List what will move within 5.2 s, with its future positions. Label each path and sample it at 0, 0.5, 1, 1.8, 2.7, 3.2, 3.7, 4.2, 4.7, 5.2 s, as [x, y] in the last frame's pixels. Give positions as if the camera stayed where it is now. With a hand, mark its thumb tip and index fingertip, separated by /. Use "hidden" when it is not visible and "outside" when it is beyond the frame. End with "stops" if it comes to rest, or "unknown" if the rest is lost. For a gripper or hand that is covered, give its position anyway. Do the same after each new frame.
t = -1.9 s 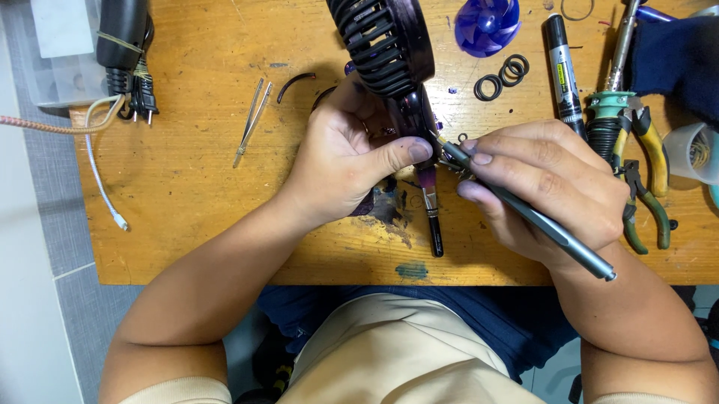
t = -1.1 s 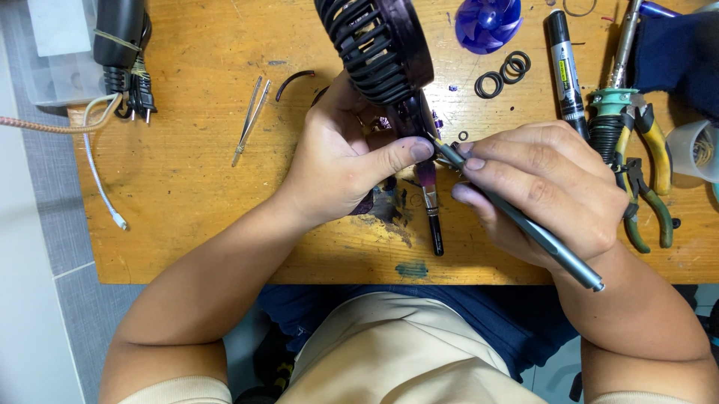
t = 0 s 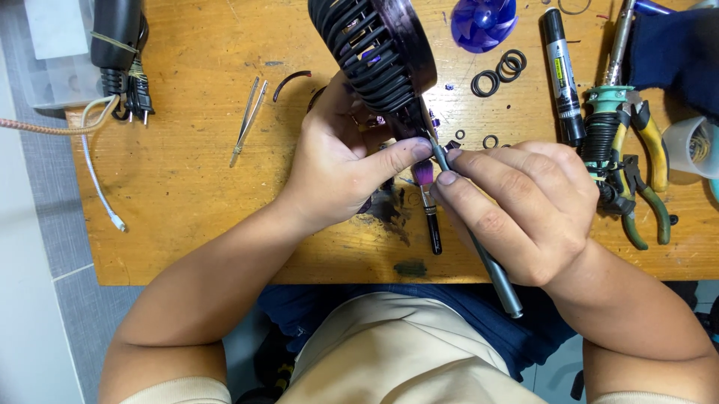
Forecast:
dark handheld fan: [382, 67] [353, 62] [336, 45] [349, 54] [362, 62] [363, 61] [364, 61] [369, 55] [372, 58] [399, 85]
gray pen-shaped screwdriver: [474, 227] [590, 201] [588, 116] [524, 138] hidden hidden hidden hidden hidden [492, 171]
dark fan handle cover plate: hidden [402, 100] [383, 80] [392, 91] [400, 96] [402, 97] [402, 96] [417, 141] [410, 148] [423, 171]
left hand: [426, 148]/[396, 88] [416, 128]/[390, 72] [384, 103]/[355, 51] [392, 113]/[366, 59] [400, 118]/[376, 68] [402, 120]/[379, 59] [402, 120]/[380, 67] [398, 160]/[418, 94] [386, 165]/[419, 99] [395, 183]/[425, 124]
right hand: [440, 188]/[446, 178] [516, 175]/[511, 152] [608, 60]/[614, 55] [510, 128]/[503, 117] [436, 175]/[451, 156] [466, 173]/[465, 155] [470, 166]/[466, 151] [487, 139]/[468, 111] [466, 143]/[462, 135] [440, 170]/[438, 165]

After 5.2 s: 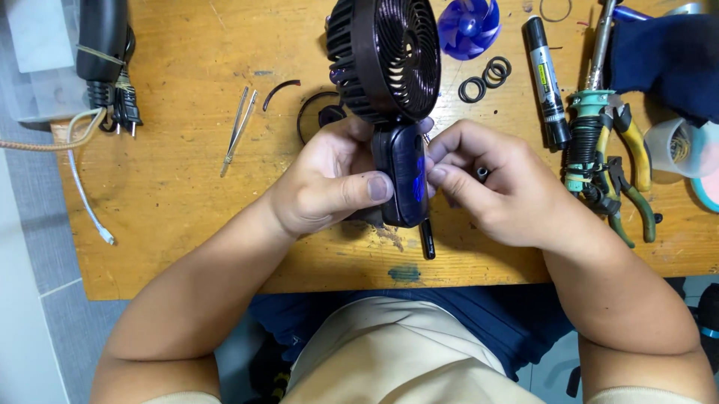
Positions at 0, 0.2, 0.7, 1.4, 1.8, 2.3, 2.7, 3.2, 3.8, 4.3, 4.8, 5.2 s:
dark handheld fan: [388, 90] [395, 94] [372, 80] [388, 93] [403, 100] [417, 111] [416, 108] [313, 46] [337, 77] [343, 81] [347, 83] [349, 84]
gray pen-shaped screwdriver: [482, 173] [485, 173] [478, 155] hidden hidden hidden hidden [500, 156] [522, 196] [508, 204] [521, 212] [505, 215]
dark fan handle cover plate: [413, 174] [417, 182] [394, 156] [406, 170] [419, 181] [421, 194] [423, 192] [378, 92] [406, 118] [409, 125] [413, 130] [415, 129]
left hand: [386, 186]/[414, 127] [388, 193]/[424, 137] [363, 167]/[410, 115] [385, 179]/[413, 125] [399, 192]/[421, 143] [402, 208]/[424, 153] [406, 208]/[425, 151] [370, 112]/[373, 56] [408, 140]/[388, 112] [418, 153]/[407, 130] [420, 155]/[405, 130] [419, 156]/[404, 125]
right hand: [430, 172]/[428, 168] [431, 174]/[433, 171] [456, 163]/[429, 163] [440, 176]/[423, 135] [427, 180]/[424, 153] [429, 189]/[429, 181] [436, 190]/[429, 182] [501, 140]/[498, 133] [458, 173]/[454, 149] [446, 186]/[446, 151] [451, 194]/[456, 151] [435, 192]/[443, 156]

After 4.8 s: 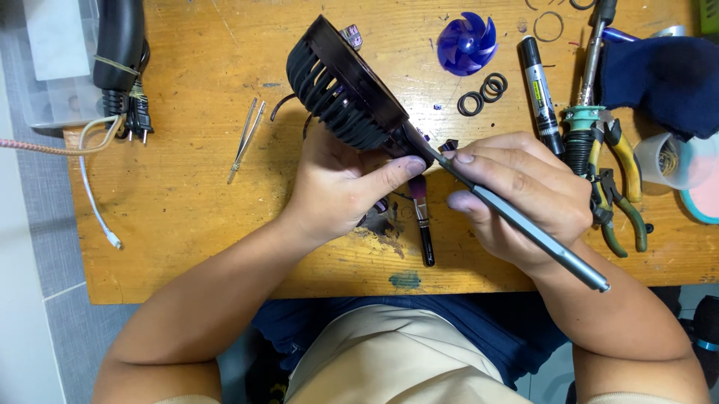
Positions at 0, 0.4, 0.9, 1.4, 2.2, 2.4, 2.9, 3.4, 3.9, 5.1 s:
dark handheld fan: [355, 97] [356, 97] [365, 101] [363, 102] [359, 99] [358, 103] [352, 100] [335, 102] [335, 114] [322, 90]
gray pen-shaped screwdriver: [519, 219] [504, 222] [487, 235] [483, 236] [485, 225] [492, 223] [488, 223] [474, 232] [467, 232] [518, 207]
dark fan handle cover plate: [417, 141] [418, 140] hidden hidden hidden hidden hidden [403, 132] [403, 132] [385, 120]
left hand: [422, 164]/[408, 141] [422, 165]/[408, 136] [420, 165]/[395, 124] [422, 165]/[399, 130] [418, 160]/[400, 128] [421, 162]/[401, 135] [416, 160]/[373, 91] [396, 144]/[389, 120] [395, 148]/[391, 120] [369, 137]/[374, 94]
right hand: [453, 201]/[458, 161] [438, 200]/[446, 166] [426, 192]/[448, 171] [428, 185]/[451, 175] [434, 179]/[444, 166] [437, 176]/[448, 170] [436, 180]/[447, 167] [424, 182]/[443, 176] [421, 181]/[441, 174] [451, 175]/[455, 165]

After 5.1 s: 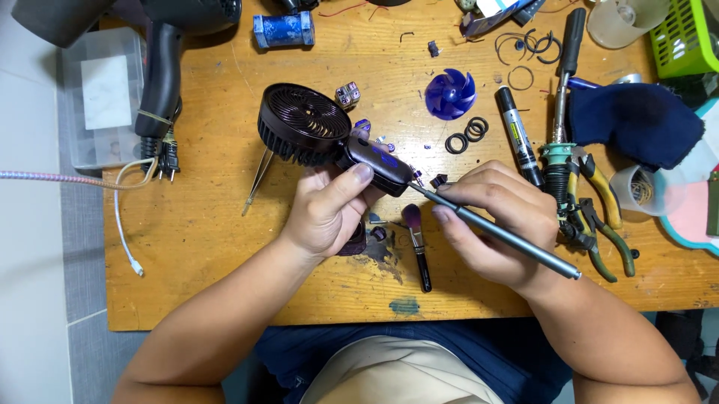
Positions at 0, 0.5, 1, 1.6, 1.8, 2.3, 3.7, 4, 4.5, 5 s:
dark handheld fan: [326, 135] [327, 135] [327, 133] [326, 134] [329, 133] [328, 132] [323, 124] [335, 114] [342, 116] [380, 127]
gray pen-shaped screwdriver: [494, 230] [501, 223] [496, 230] [494, 235] [490, 244] [503, 229] [496, 176] [448, 161] [498, 177] [521, 203]
dark fan handle cover plate: [380, 158] [383, 162] [381, 160] [380, 160] [382, 161] [380, 160] [441, 142] [425, 135] [417, 141] [419, 146]
left hand: [366, 173]/[370, 137] [368, 177]/[367, 135] [366, 173]/[369, 136] [367, 173]/[372, 137] [368, 172]/[372, 138] [364, 172]/[374, 139] [374, 166]/[370, 129] [347, 156]/[378, 124] [365, 170]/[372, 151] [357, 158]/[387, 165]
right hand: [435, 203]/[438, 195] [439, 203]/[441, 194] [436, 205]/[434, 193] [435, 212]/[435, 195] [435, 217]/[434, 198] [441, 206]/[443, 191] [443, 163]/[462, 134] [427, 157]/[438, 131] [467, 144]/[458, 129] [461, 179]/[466, 172]

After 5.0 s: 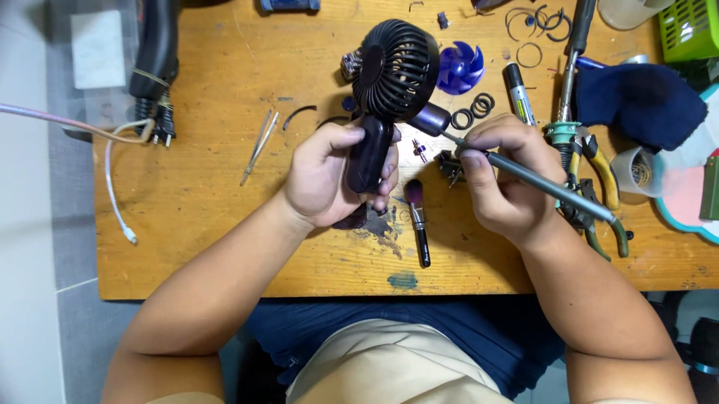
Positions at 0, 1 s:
dark handheld fan: [388, 95] [414, 116]
gray pen-shaped screwdriver: [528, 176] [506, 207]
left hand: [363, 127]/[393, 137] [387, 157]/[407, 158]
right hand: [469, 151]/[474, 144] [468, 199]/[460, 181]

